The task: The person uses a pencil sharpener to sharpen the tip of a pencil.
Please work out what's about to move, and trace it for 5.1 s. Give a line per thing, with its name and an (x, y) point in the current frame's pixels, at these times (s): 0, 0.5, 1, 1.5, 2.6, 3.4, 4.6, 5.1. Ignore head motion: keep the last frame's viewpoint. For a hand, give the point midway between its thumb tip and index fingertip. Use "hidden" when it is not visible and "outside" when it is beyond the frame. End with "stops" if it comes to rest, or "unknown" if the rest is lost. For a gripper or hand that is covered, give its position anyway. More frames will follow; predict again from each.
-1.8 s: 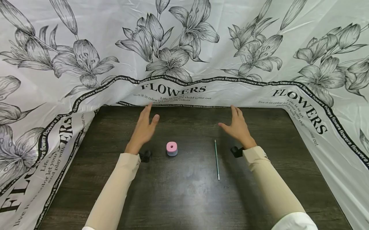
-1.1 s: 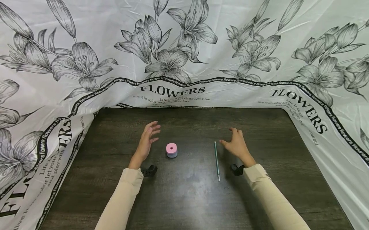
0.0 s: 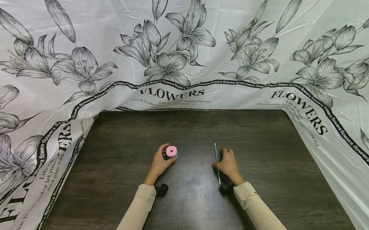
pink and lavender pencil sharpener: (172, 153) (172, 152) (170, 151) (165, 146) (168, 138) (176, 141) (177, 147) (171, 147)
teal pencil: (217, 163) (218, 163) (220, 163) (222, 159) (220, 140) (204, 140) (198, 146) (194, 143)
left hand: (168, 152) (169, 154) (168, 151) (163, 146) (163, 138) (173, 141) (176, 147) (171, 144)
right hand: (213, 158) (214, 160) (214, 160) (216, 155) (216, 140) (199, 141) (191, 146) (193, 143)

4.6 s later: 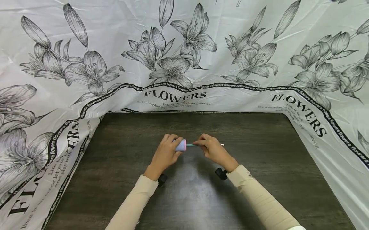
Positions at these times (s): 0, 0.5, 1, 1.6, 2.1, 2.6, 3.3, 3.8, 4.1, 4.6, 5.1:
pink and lavender pencil sharpener: (179, 146) (174, 146) (177, 146) (175, 147) (174, 146) (175, 144) (173, 141) (174, 141) (172, 146) (176, 146) (174, 148)
teal pencil: (200, 145) (196, 142) (199, 144) (196, 147) (196, 145) (196, 145) (195, 143) (195, 139) (193, 144) stops

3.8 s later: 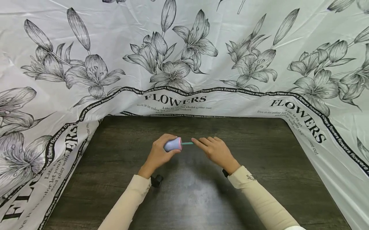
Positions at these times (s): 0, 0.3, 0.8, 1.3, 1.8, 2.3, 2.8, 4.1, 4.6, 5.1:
teal pencil: (195, 143) (194, 148) (197, 147) (195, 150) (197, 150) (197, 151) (197, 146) (196, 147) (197, 154) (195, 150)
right hand: (191, 143) (191, 147) (194, 148) (191, 149) (193, 149) (195, 148) (194, 145) (195, 146) (193, 154) (194, 149)

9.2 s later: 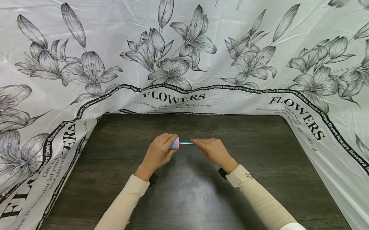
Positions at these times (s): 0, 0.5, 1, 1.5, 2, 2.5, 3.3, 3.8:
pink and lavender pencil sharpener: (172, 143) (173, 144) (173, 144) (176, 140) (172, 144) (173, 144) (175, 146) (172, 151)

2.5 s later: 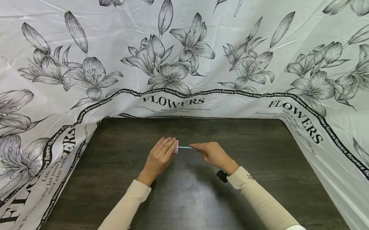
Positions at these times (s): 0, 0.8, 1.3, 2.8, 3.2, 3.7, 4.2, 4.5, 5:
pink and lavender pencil sharpener: (173, 147) (175, 149) (172, 154) stops
teal pencil: (192, 148) (194, 151) (193, 152) (194, 151) (194, 154) (196, 157) (194, 152) (195, 157) (194, 153)
left hand: (172, 146) (175, 148) (174, 152) (176, 151) (173, 154) (175, 153) (174, 152) (175, 157) (175, 155)
right hand: (190, 148) (192, 152) (191, 149) (191, 153) (193, 151) (192, 159) (193, 149) (191, 159) (192, 153)

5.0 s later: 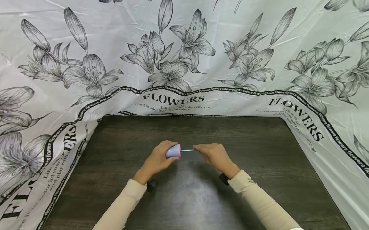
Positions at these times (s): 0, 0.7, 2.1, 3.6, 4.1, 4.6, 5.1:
pink and lavender pencil sharpener: (174, 151) (175, 156) (170, 160) (175, 152) (171, 159) (175, 153) (172, 159)
right hand: (192, 150) (191, 161) (192, 153) (191, 158) (192, 153) (192, 155) (193, 152)

